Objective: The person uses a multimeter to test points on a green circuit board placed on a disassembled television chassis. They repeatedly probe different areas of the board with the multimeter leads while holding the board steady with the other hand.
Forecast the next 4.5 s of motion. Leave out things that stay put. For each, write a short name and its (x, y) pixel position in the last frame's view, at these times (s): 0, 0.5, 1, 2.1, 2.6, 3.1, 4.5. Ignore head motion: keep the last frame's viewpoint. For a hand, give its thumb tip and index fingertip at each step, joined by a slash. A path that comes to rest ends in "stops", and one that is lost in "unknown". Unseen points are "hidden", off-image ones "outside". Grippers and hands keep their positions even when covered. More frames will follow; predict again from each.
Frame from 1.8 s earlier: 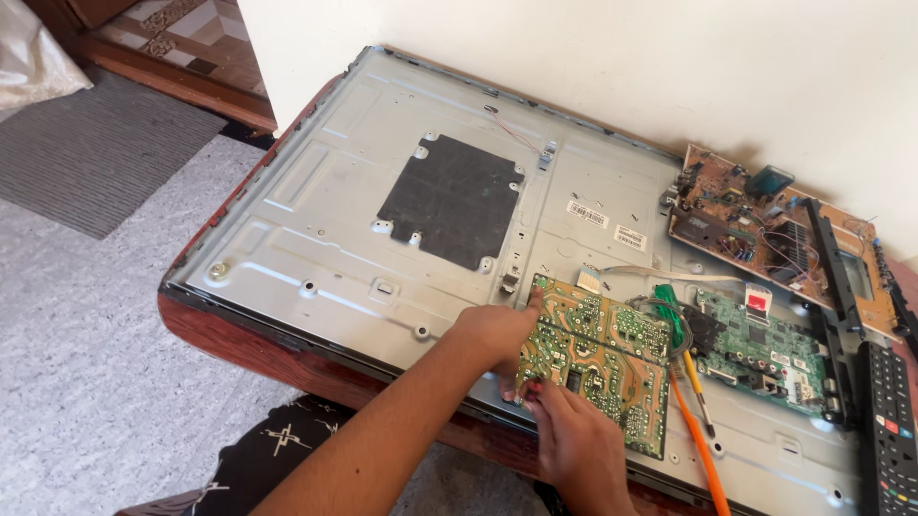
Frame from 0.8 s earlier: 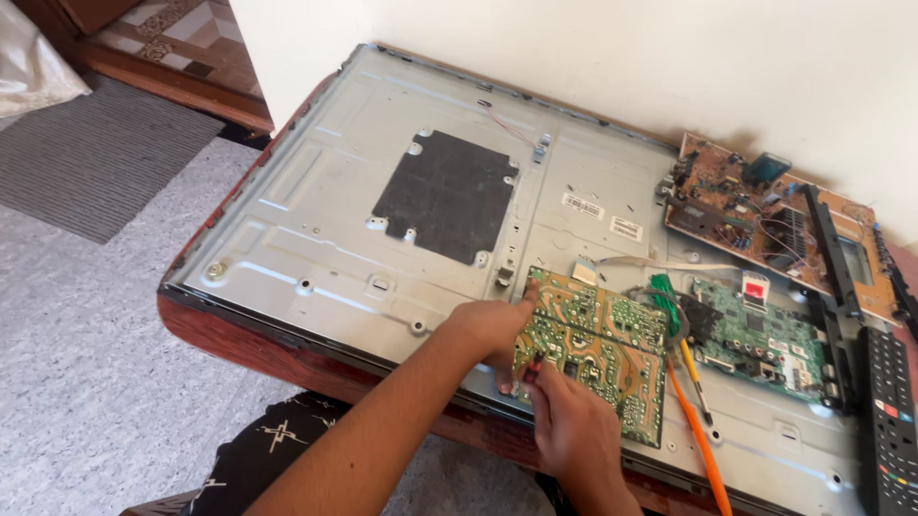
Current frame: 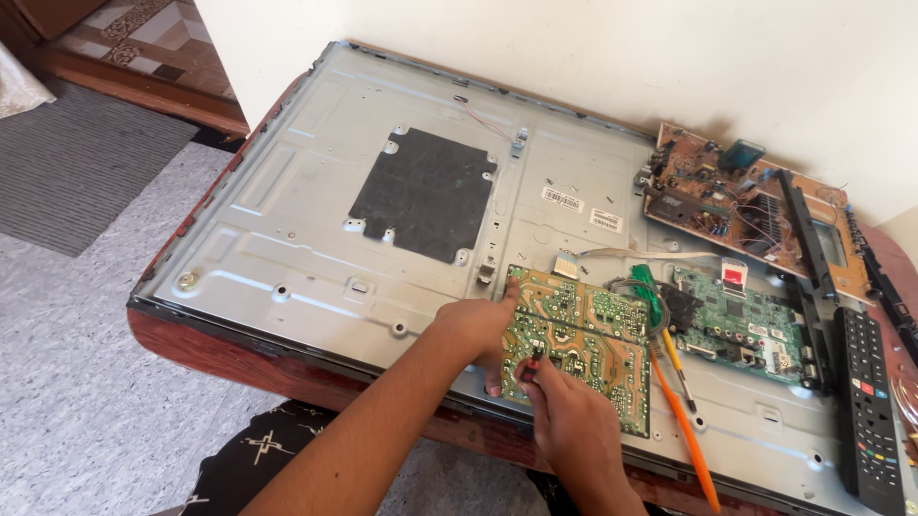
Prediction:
red and black handled metal tool: (529, 368) (531, 364) (528, 362) (536, 368) (531, 352) (604, 337) (657, 424)
orange toothbrush: (687, 430) (687, 430) (687, 430) (687, 430) (687, 430) (687, 430) (598, 416)
left hand: (491, 397)/(510, 271) (490, 400)/(504, 275) (492, 398)/(509, 273) (491, 398)/(511, 275) (492, 393)/(511, 274) (491, 389)/(509, 271) (482, 355)/(498, 280)
right hand: (531, 386)/(535, 372) (529, 387)/(538, 377) (529, 381)/(534, 365) (528, 381)/(538, 371) (531, 379)/(540, 358) (575, 357)/(585, 350) (633, 423)/(607, 410)

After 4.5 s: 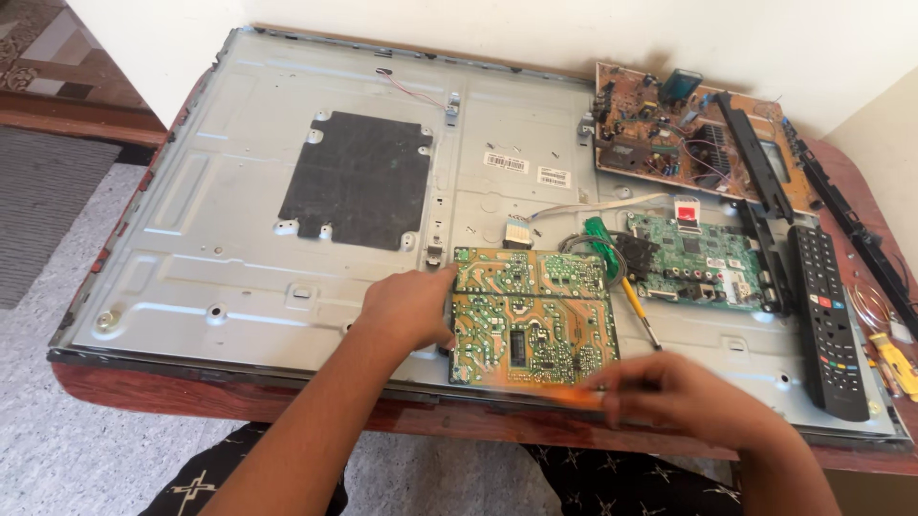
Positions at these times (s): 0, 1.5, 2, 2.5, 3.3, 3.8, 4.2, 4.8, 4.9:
red and black handled metal tool: (631, 386) (685, 348) (698, 287) (691, 271) (686, 280) (583, 281) (550, 279) (542, 277) (552, 285)
orange toothbrush: (562, 394) (676, 371) (650, 380) stops
left hand: (445, 346)/(452, 264) (467, 376)/(463, 250) (463, 371)/(465, 244) (466, 376)/(465, 248) (461, 379)/(467, 249) (464, 377)/(465, 252) stops
right hand: (607, 389)/(580, 380) (666, 371)/(673, 353) (688, 304)/(672, 297) (661, 282)/(642, 297) (649, 299)/(642, 285) (560, 299)/(561, 290) (539, 296)/(538, 286) stops

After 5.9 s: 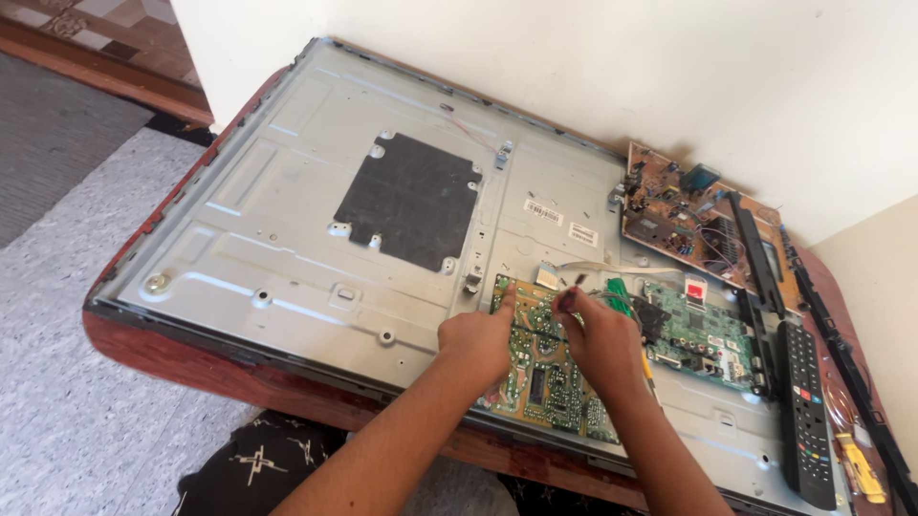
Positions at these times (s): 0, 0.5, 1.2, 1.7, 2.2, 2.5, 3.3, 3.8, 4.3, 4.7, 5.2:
red and black handled metal tool: (567, 300) (570, 299) (734, 385) (715, 372) (667, 315) (621, 291) (557, 283) (550, 284) (553, 289) (572, 289) (631, 279)
left hand: (488, 398)/(508, 284) (490, 397)/(511, 285) (481, 397)/(510, 282) (484, 397)/(510, 279) (483, 392)/(505, 281) (487, 398)/(505, 287) (502, 396)/(480, 297) (504, 396)/(484, 295) (503, 393)/(480, 292) (504, 392)/(482, 288) (490, 360)/(486, 295)
right hand: (563, 319)/(564, 312) (561, 317)/(567, 311) (706, 381)/(685, 395) (724, 358)/(698, 382) (639, 322)/(645, 314) (587, 299)/(586, 292) (545, 300)/(555, 290) (543, 299)/(545, 290) (545, 306)/(548, 295) (553, 311)/(563, 303) (599, 294)/(599, 286)

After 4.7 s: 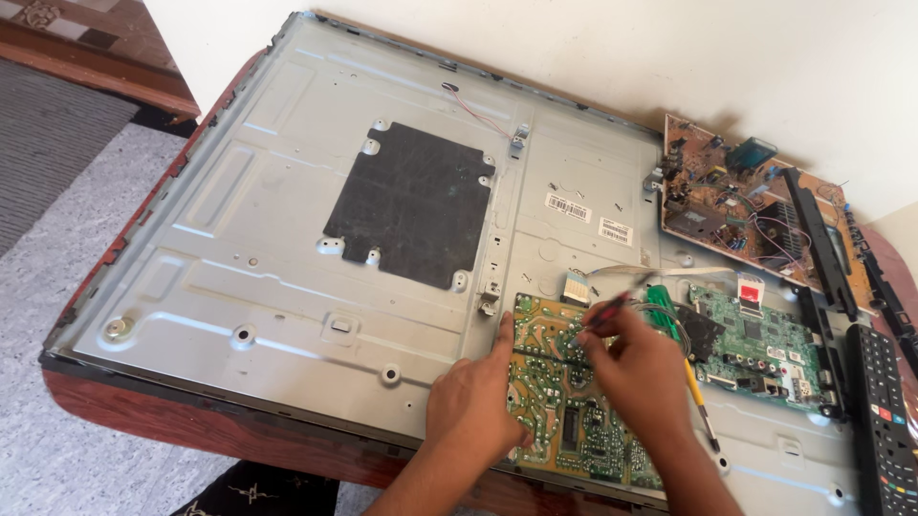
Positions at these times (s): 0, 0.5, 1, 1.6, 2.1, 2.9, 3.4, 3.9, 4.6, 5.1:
red and black handled metal tool: (607, 311) (682, 301) (608, 306) (558, 321) (558, 318) (549, 308) (556, 308) (613, 309) (630, 290) (587, 313)
left hand: (530, 448)/(498, 315) (511, 404)/(503, 322) (510, 363)/(506, 324) (528, 397)/(507, 328) (529, 416)/(506, 344) (512, 397)/(506, 348) (516, 400)/(507, 353) (530, 394)/(509, 346) (523, 402)/(504, 348) (515, 400)/(505, 348)
right hand: (584, 338)/(596, 327) (642, 319)/(642, 308) (569, 325)/(576, 289) (542, 333)/(540, 320) (536, 332)/(545, 319) (538, 321)/(541, 314) (542, 323)/(547, 313) (571, 320)/(570, 306) (594, 309)/(598, 291) (548, 324)/(536, 300)

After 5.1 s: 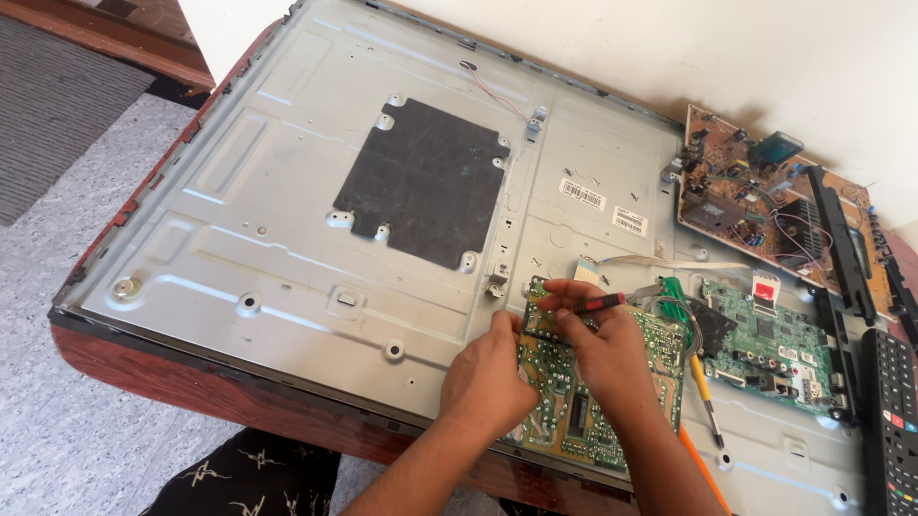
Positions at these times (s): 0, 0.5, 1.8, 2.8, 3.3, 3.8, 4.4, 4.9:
red and black handled metal tool: (598, 302) (580, 305) (568, 310) (566, 316) (572, 295) (574, 308) (736, 424) (746, 455)
orange toothbrush: (701, 467) (701, 467) (701, 467) (701, 467) (701, 467) (701, 467) (701, 467) (761, 484)
right hand: (558, 312)/(547, 288) (550, 316)/(562, 308) (553, 318)/(554, 310) (555, 321)/(558, 312) (558, 319)/(562, 311) (557, 322)/(562, 309) (718, 441)/(700, 430) (722, 481)/(721, 451)

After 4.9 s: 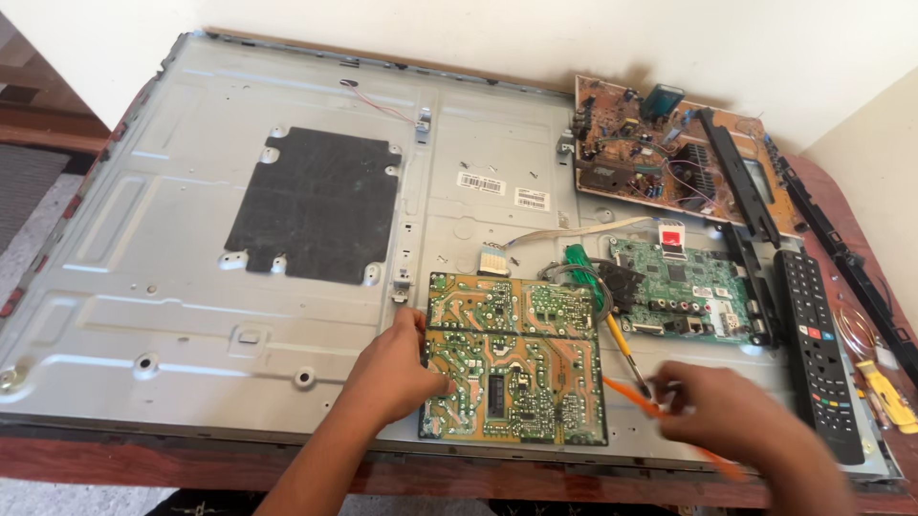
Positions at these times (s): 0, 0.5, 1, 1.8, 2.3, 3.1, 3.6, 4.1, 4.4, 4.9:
red and black handled metal tool: (671, 394) (691, 349) (588, 383) (528, 368) (567, 322) (623, 307) (667, 322) (728, 365) (676, 392) (622, 409)
orange toothbrush: (663, 419) (658, 335) (557, 374) (485, 350) (522, 305) (582, 297) (621, 307) (678, 338) (648, 394) (644, 439)
green and tan circuit board: (512, 358) (516, 355) (515, 354) (516, 353) (514, 356) (509, 347) (511, 345) (512, 349) (499, 379) (490, 397)
left hand: (451, 391)/(421, 327) (456, 392)/(426, 329) (456, 391)/(426, 328) (457, 386)/(427, 322) (461, 387)/(431, 330) (452, 381)/(419, 321) (452, 378)/(417, 318) (446, 386)/(411, 320) (436, 418)/(395, 353) (437, 438)/(386, 363)
right hand: (653, 423)/(652, 396) (691, 371)/(663, 331) (591, 389)/(569, 360) (525, 372)/(513, 349) (546, 331)/(546, 311) (596, 313)/(596, 295) (643, 338)/(648, 324) (687, 368)/(694, 350) (646, 414)/(648, 388) (621, 437)/(627, 410)

